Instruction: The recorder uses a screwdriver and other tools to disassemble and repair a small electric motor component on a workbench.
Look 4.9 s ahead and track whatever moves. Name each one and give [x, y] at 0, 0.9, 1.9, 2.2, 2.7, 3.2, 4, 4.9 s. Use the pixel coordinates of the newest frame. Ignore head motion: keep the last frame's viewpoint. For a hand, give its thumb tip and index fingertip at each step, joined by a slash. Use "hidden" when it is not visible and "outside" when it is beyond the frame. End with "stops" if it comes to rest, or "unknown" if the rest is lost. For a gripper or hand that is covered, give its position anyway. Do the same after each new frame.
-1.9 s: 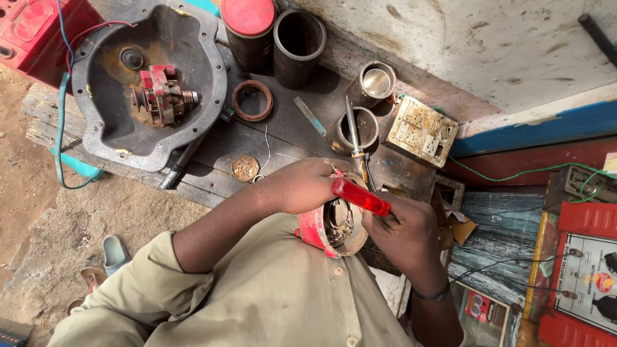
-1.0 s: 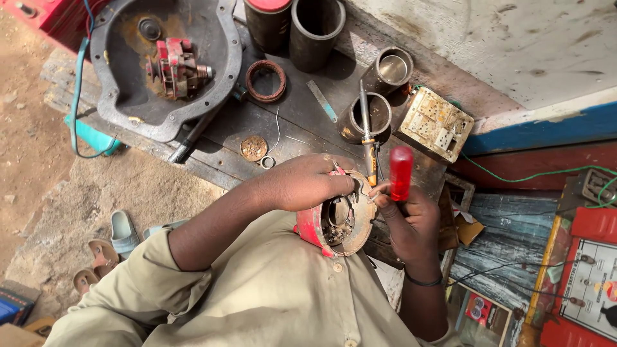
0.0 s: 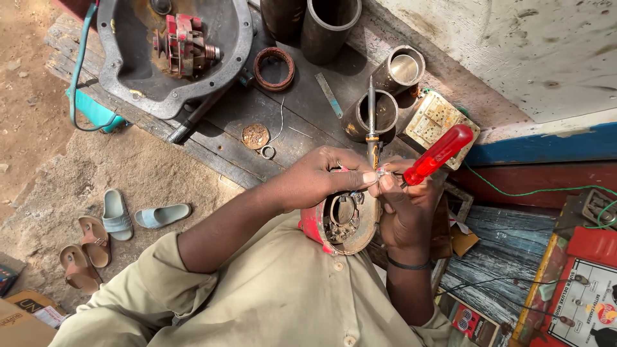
red-handled screwdriver: [422, 169] [423, 174] [423, 186] [420, 189] [423, 181] [424, 187] [356, 149] [371, 105]
round red motor end housing: [340, 216] [343, 218] [343, 218] [343, 219] [340, 220] [340, 222] [281, 217] [197, 199]
left hand: [368, 180]/[374, 189] [374, 183]/[373, 195] [378, 187]/[369, 199] [380, 189]/[368, 202] [379, 192]/[369, 202] [378, 196]/[365, 206] [305, 182]/[304, 196] [170, 143]/[190, 155]
right hand: [386, 178]/[391, 169] [393, 184]/[389, 177] [390, 190]/[386, 183] [390, 195]/[383, 185] [381, 198]/[386, 189] [379, 200]/[383, 190] [325, 179]/[327, 172] [394, 92]/[364, 86]

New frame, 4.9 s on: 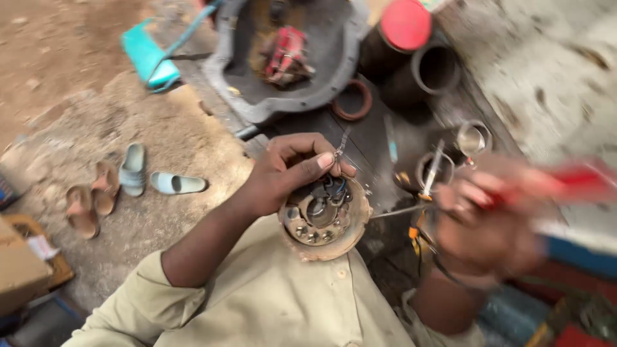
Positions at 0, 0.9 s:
red-handled screwdriver: [496, 198] outside
round red motor end housing: [324, 214] [396, 259]
left hand: [326, 159]/[331, 174] [433, 240]/[428, 246]
right hand: [528, 198]/[497, 179] outside

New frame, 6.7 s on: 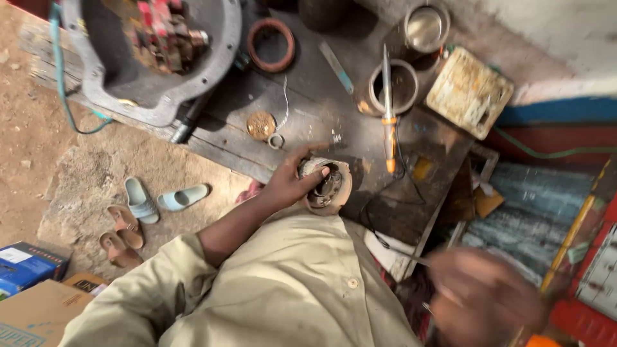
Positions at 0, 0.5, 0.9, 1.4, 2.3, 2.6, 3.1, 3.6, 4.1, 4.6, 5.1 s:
red-handled screwdriver: hidden [349, 204] [346, 196] [342, 194] [338, 192] [347, 195] [365, 204] [389, 258] [331, 320] [326, 293] [328, 280]
round red motor end housing: [326, 186] [327, 203] [325, 199] [325, 196] [325, 196] [329, 190] [340, 195] [338, 202] [327, 198] [325, 193] [329, 192]
left hand: [326, 175]/[326, 147] [325, 187]/[337, 173] [324, 188]/[336, 177] [326, 187]/[327, 174] [315, 193]/[307, 185] [302, 177]/[301, 179] [308, 198]/[304, 202] [324, 208]/[343, 172] [313, 197]/[314, 173] [311, 202]/[315, 180] [321, 192]/[314, 184]

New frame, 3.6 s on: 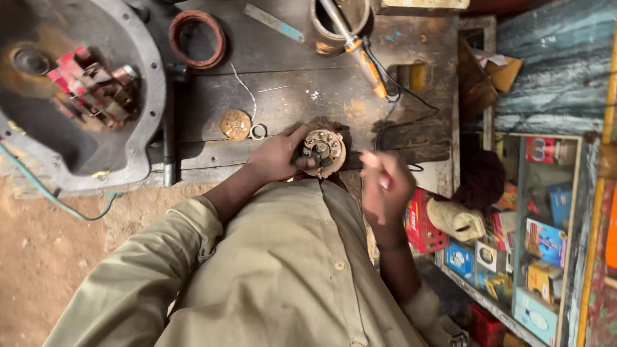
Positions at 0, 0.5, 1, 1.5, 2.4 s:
red-handled screwdriver: [384, 181] [370, 270] [352, 246] [349, 232] [351, 227]
left hand: [312, 165]/[313, 121] [305, 161]/[298, 139] [309, 167]/[303, 145] [311, 152]/[302, 149] [308, 130]/[329, 146]
right hand: [369, 157]/[367, 157] [383, 285]/[374, 281] [361, 262]/[352, 255] [353, 249]/[351, 234] [354, 237]/[355, 225]

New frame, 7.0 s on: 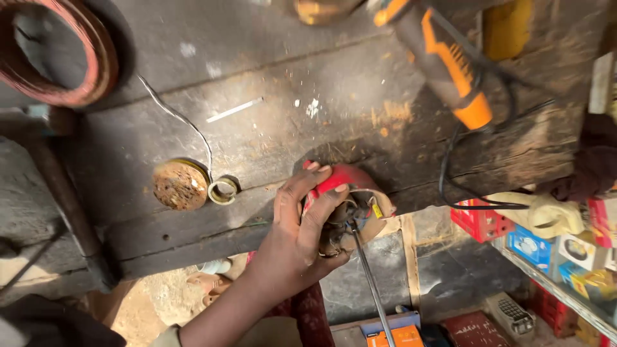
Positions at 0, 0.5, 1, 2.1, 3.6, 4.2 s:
red-handled screwdriver: hidden [400, 235] outside outside hidden hidden
round red motor end housing: [347, 207] [354, 218] [340, 216] [331, 230] outside outside
left hand: [346, 255]/[344, 187] [366, 253]/[341, 198] [353, 266]/[304, 198] [330, 265]/[274, 226] outside outside

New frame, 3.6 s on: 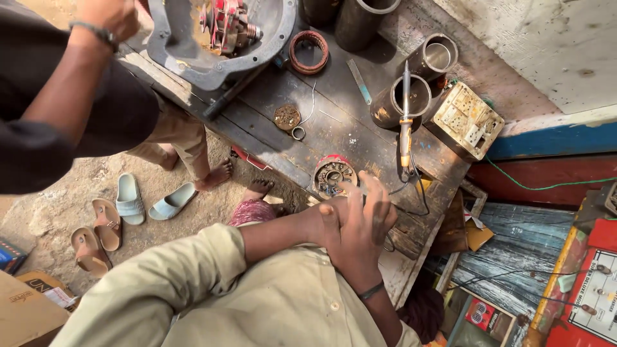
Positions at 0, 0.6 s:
right hand: [324, 206]/[342, 185] [336, 199]/[341, 192]

